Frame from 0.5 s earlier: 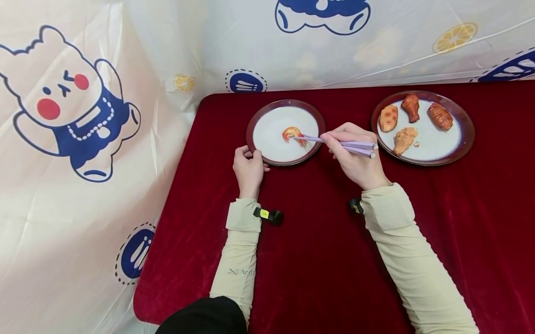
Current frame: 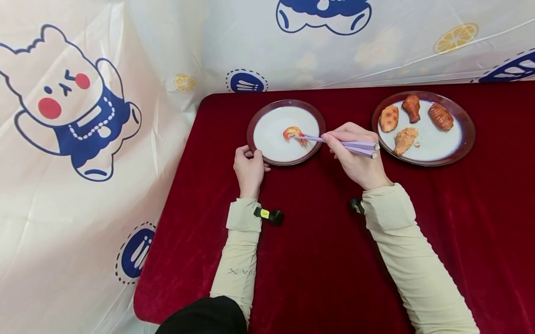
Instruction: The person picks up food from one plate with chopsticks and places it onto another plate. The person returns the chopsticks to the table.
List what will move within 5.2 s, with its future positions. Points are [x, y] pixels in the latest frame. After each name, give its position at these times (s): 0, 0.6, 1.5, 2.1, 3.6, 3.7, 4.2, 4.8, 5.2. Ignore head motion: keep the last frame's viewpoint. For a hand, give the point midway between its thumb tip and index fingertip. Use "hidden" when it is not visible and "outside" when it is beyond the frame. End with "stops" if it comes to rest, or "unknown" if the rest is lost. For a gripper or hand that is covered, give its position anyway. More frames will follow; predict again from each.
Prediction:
purple chopsticks: [339, 144] [339, 144] [335, 148] [336, 147] [345, 140] [348, 139] [363, 132] [372, 133] [365, 134]
orange shrimp: [294, 135] [293, 136] [290, 138] [289, 137] [294, 128] [295, 125] [304, 117] [288, 147] [288, 147]
right hand: [317, 137] [317, 139] [314, 143] [314, 143] [325, 133] [326, 131] [341, 123] [345, 122] [339, 126]

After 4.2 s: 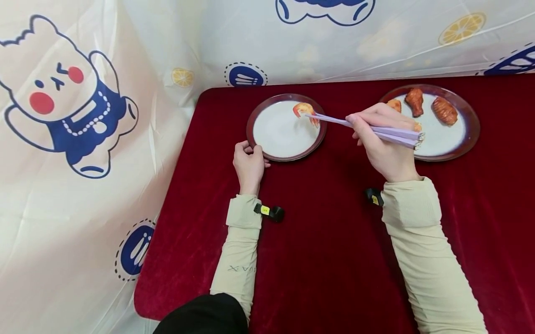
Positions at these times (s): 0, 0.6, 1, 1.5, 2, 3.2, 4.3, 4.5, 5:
purple chopsticks: [365, 127] [375, 128] [368, 129] [341, 147] [328, 151] [342, 141] [507, 125] [504, 126] [501, 128]
orange shrimp: [305, 111] [288, 143] [288, 143] [288, 143] [292, 144] [296, 131] [448, 132] [447, 134] [442, 142]
right hand: [343, 118] [347, 116] [340, 121] [312, 146] [302, 147] [315, 134] [489, 103] [484, 105] [479, 111]

